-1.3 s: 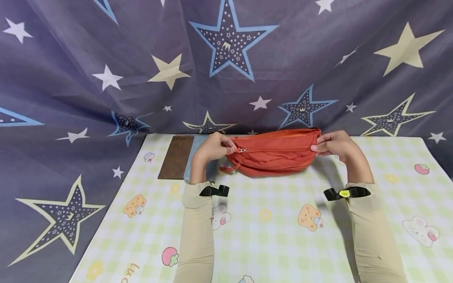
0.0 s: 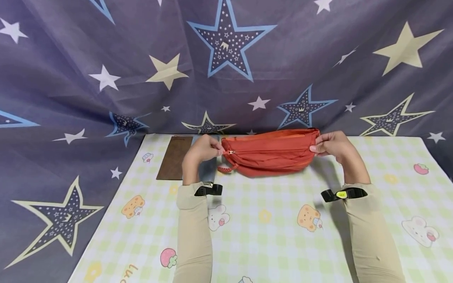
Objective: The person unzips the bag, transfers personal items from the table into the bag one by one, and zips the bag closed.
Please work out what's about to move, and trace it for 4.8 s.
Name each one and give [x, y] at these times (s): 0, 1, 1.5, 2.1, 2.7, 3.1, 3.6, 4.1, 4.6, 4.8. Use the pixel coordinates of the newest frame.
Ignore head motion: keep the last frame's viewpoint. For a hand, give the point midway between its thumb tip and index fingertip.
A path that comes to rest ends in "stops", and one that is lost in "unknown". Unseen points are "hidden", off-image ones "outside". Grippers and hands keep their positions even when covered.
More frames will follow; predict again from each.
left hand: [217, 153] [218, 144] [221, 147] [227, 144] [228, 139] [231, 145] stops
right hand: [302, 147] [304, 147] [302, 136] [306, 133] [314, 138] [310, 145] [315, 139] [273, 123] [245, 139] [243, 145]

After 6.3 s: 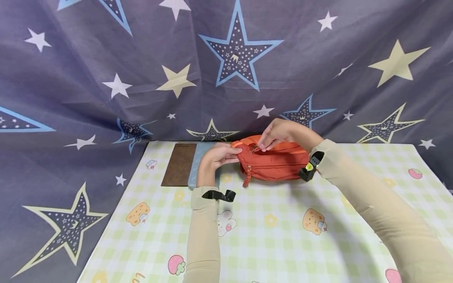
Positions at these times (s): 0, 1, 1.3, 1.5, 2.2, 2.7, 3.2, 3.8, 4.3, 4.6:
right hand: [253, 146] [261, 142] [264, 140] [265, 141] [274, 146] [276, 148] [278, 149] [290, 147] [299, 147] [305, 147]

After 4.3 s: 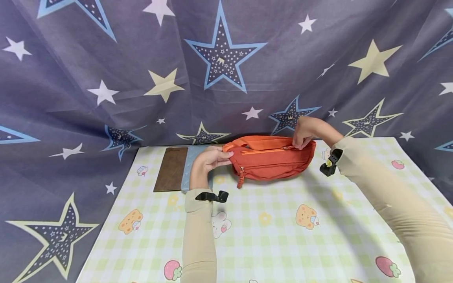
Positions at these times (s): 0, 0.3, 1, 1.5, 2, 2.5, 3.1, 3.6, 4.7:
left hand: [226, 153] [227, 153] [226, 153] [226, 153] [227, 153] [221, 143] [257, 141] [268, 151] [262, 158]
right hand: [288, 145] [294, 145] [308, 142] [309, 145] [310, 148] [311, 148] [293, 144] [282, 154] [278, 164]

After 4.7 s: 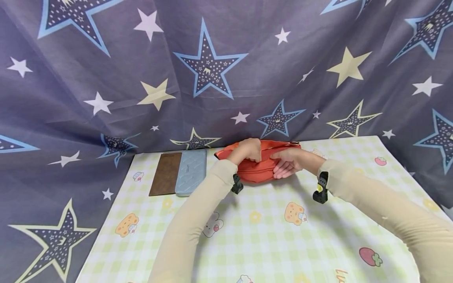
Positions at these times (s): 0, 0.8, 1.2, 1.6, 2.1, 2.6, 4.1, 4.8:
red-orange waist bag: [260, 164] [260, 161] [259, 161] [258, 160] [259, 160] [262, 160] [276, 165] [268, 168]
left hand: [251, 159] [260, 157] [253, 153] [247, 144] [244, 140] [250, 135] [249, 155] [234, 156]
right hand: [266, 164] [264, 158] [263, 157] [255, 157] [256, 155] [273, 144] [269, 145] [261, 145]

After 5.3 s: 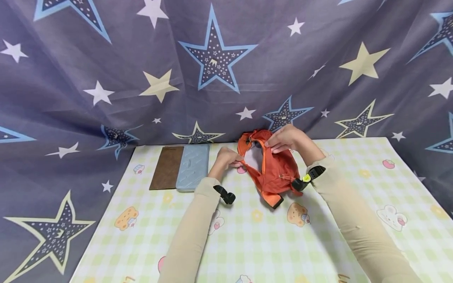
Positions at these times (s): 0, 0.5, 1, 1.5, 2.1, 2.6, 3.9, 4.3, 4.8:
left hand: [236, 158] [240, 156] [240, 154] [225, 145] [193, 145] [187, 152] [182, 155] [183, 156] [187, 158]

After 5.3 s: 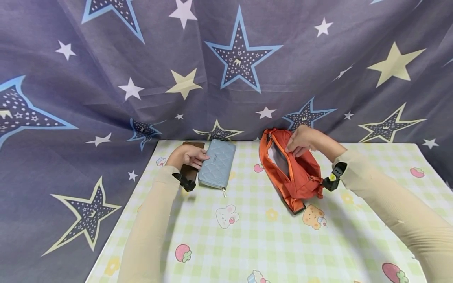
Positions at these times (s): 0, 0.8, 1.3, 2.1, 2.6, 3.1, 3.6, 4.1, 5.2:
light blue zip wallet: [217, 164] [220, 162] [236, 153] [261, 166] [273, 168] [275, 165] [276, 161] stops
left hand: [203, 154] [208, 155] [220, 144] [247, 154] [260, 155] [262, 151] [264, 148] stops
right hand: [279, 150] [279, 150] [282, 147] [283, 146] [283, 145] stops

